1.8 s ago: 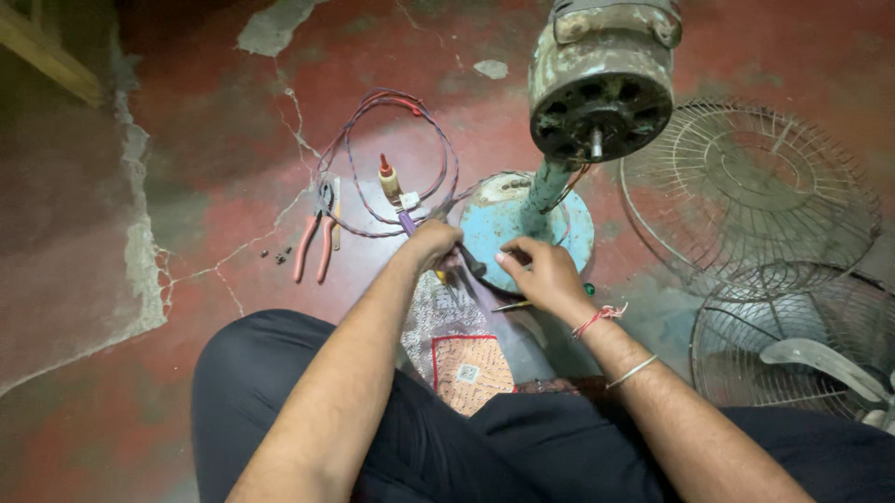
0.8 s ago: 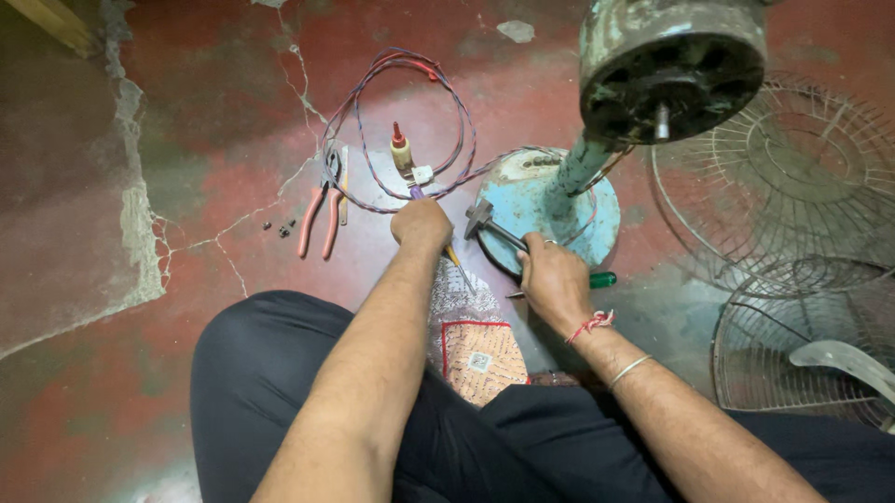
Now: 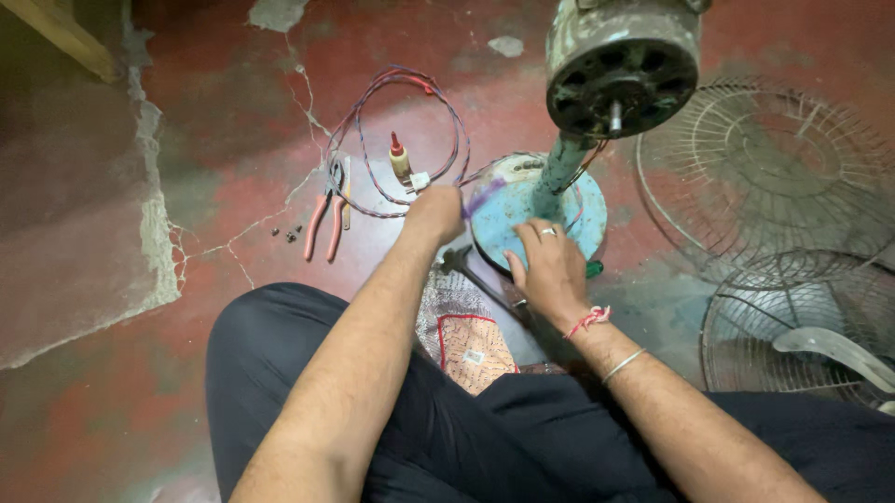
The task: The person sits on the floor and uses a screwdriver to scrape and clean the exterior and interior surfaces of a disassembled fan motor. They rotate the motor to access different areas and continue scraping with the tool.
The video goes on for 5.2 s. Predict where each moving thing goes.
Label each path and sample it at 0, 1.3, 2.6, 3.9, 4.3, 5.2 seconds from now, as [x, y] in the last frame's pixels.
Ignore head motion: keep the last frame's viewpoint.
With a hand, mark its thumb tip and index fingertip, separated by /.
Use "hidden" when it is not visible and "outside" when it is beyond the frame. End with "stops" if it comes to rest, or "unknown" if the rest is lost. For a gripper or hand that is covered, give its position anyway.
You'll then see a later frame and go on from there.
purple and yellow screwdriver: [461, 214] [536, 228] [529, 235] [570, 207] [556, 225] [549, 62]
left hand: [453, 219]/[454, 209] [539, 234]/[532, 216] [457, 200]/[465, 187] [536, 216]/[519, 191] [548, 244]/[526, 227] [588, 57]/[560, 23]
right hand: [507, 255]/[516, 227] [544, 235]/[556, 215] [545, 249]/[551, 246] [640, 207]/[626, 203] [599, 216]/[590, 207] [582, 158]/[681, 46]

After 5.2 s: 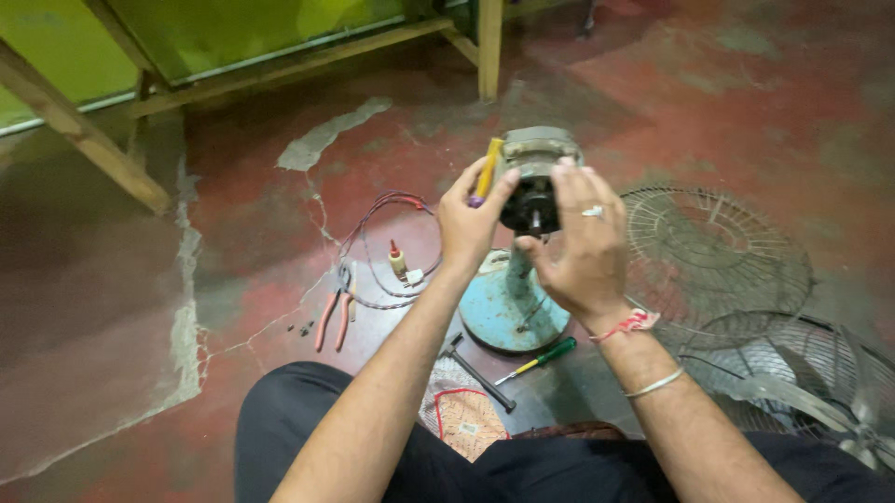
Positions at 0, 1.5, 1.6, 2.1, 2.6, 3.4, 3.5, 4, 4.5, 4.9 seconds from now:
purple and yellow screwdriver: [485, 179] [474, 170] [471, 174] [469, 206] [466, 209] [490, 148] stops
left hand: [512, 173]/[494, 154] [493, 182]/[486, 173] [490, 188]/[485, 184] [482, 223]/[485, 214] [474, 223]/[485, 225] [531, 163]/[514, 134] stops
right hand: [513, 234]/[558, 164] [593, 205]/[594, 187] [583, 215]/[592, 192] [570, 235]/[591, 201] [552, 259]/[569, 226] [555, 225]/[589, 167] [554, 223]/[588, 166] [555, 222]/[588, 169] [554, 220]/[588, 168] [544, 221]/[575, 167]

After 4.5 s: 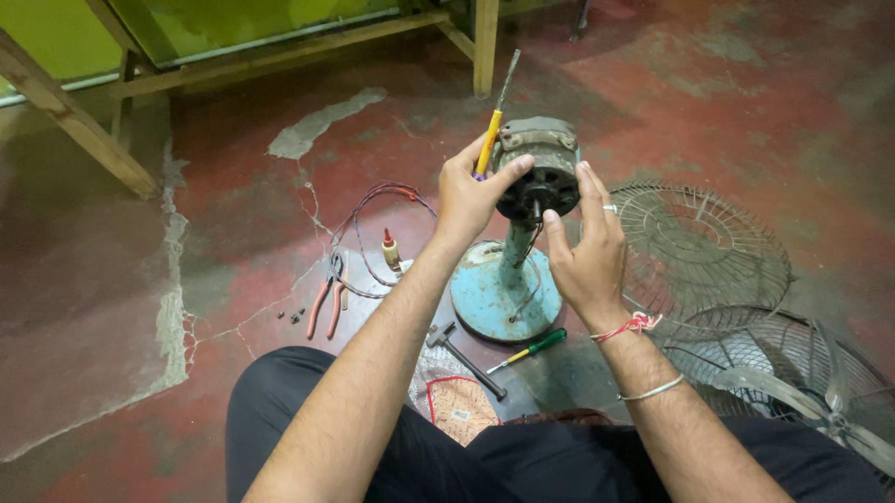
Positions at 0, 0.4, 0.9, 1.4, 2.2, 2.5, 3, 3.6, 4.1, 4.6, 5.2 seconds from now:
purple and yellow screwdriver: [489, 144] [489, 142] [489, 142] [492, 139] [491, 147] [488, 153] [463, 208] [477, 281] [467, 293] [430, 295] [427, 294]
left hand: [528, 161]/[510, 130] [529, 161]/[510, 128] [529, 160]/[510, 127] [529, 162]/[513, 129] [528, 168]/[512, 136] [523, 169]/[504, 136] [484, 222]/[478, 196] [486, 278]/[489, 285] [456, 285]/[452, 284] [337, 265]/[338, 266] [343, 270]/[346, 272]
right hand: [550, 213]/[585, 162] [541, 213]/[573, 160] [518, 212]/[589, 128] [527, 216]/[587, 148] [572, 186]/[584, 168] [554, 215]/[592, 164] [551, 248]/[590, 196] [497, 300]/[512, 288] [475, 328]/[485, 316] [442, 315]/[452, 314] [431, 318]/[447, 314]

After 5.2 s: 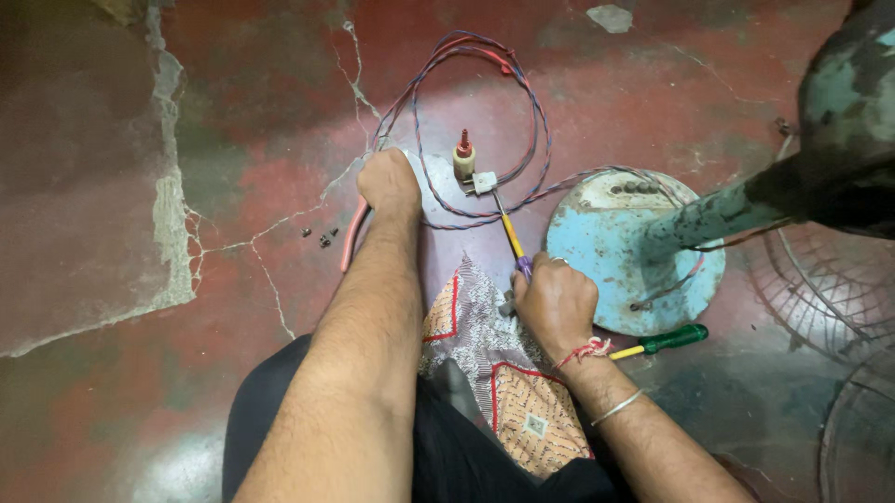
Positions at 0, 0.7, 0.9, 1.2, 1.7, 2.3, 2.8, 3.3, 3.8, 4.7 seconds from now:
purple and yellow screwdriver: [512, 238] [501, 224] [564, 265] stops
flat metal scraper blade: hidden [433, 158] [502, 145] hidden hidden hidden hidden hidden hidden hidden
worn grey fan motor on a blue stand: [853, 126] [853, 126] [853, 126] [853, 126] outside [883, 101] [888, 101] outside outside outside
left hand: [393, 168]/[396, 170] [431, 155]/[424, 150] [485, 132]/[471, 130] [699, 172]/[683, 168] outside outside outside outside outside outside
right hand: [512, 274]/[536, 273] [473, 260]/[486, 226] [508, 257]/[531, 208] [699, 260]/[770, 201] outside outside outside outside outside outside

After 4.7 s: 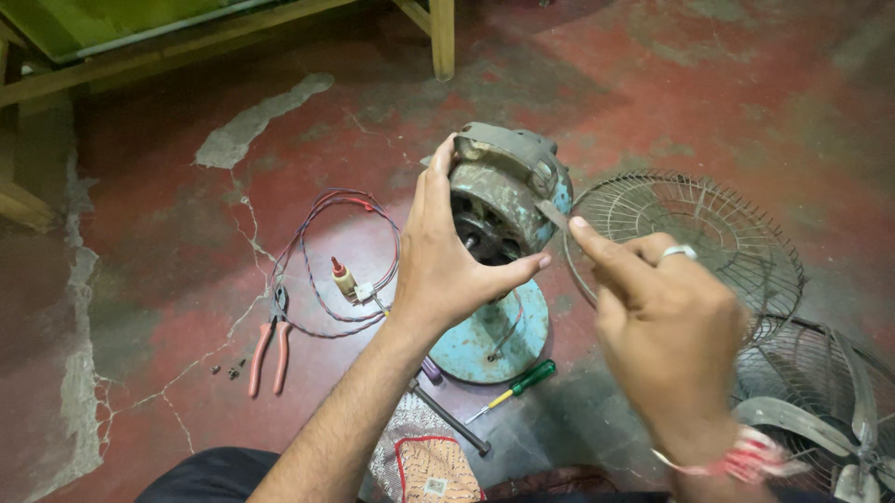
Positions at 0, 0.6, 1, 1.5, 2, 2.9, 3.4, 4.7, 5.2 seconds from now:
flat metal scraper blade: [564, 224] [563, 217] [563, 218] [552, 213] [554, 214] [555, 217] [562, 212] [555, 213] [542, 225]
right hand: [593, 270]/[566, 222] [607, 257]/[581, 220] [595, 256]/[570, 216] [580, 247]/[563, 208] [591, 260]/[568, 222] [590, 247]/[566, 205] [604, 249]/[572, 214] [597, 245]/[569, 213] [585, 252]/[551, 215]

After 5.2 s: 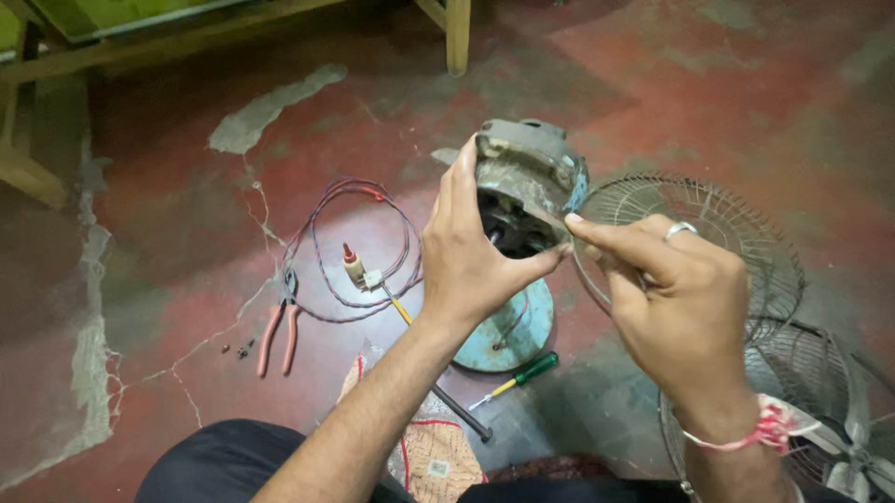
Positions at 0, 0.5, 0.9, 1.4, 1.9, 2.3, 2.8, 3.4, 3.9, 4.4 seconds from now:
flat metal scraper blade: [557, 225] [567, 211] [553, 312] [490, 317] [542, 239] [576, 235] [596, 239] [582, 226] [569, 228] [570, 226]
worn grey fan motor on a blue stand: [529, 187] [526, 192] [534, 189] [520, 184] [521, 196] [502, 204] stops
left hand: [559, 252]/[467, 141] [570, 260]/[464, 125] [565, 244]/[531, 118] [567, 237]/[565, 145] [532, 229]/[523, 112] [542, 229]/[498, 129] [495, 153]/[485, 129] [488, 150]/[478, 131] [487, 145]/[479, 127] [524, 135]/[503, 133]
right hand: [597, 253]/[566, 216] [595, 244]/[590, 209] [523, 315]/[533, 240] [511, 320]/[495, 268] [559, 263]/[549, 228] [586, 248]/[584, 207] [600, 249]/[595, 230] [583, 229]/[577, 226] [569, 224]/[568, 219] [575, 224]/[569, 226]

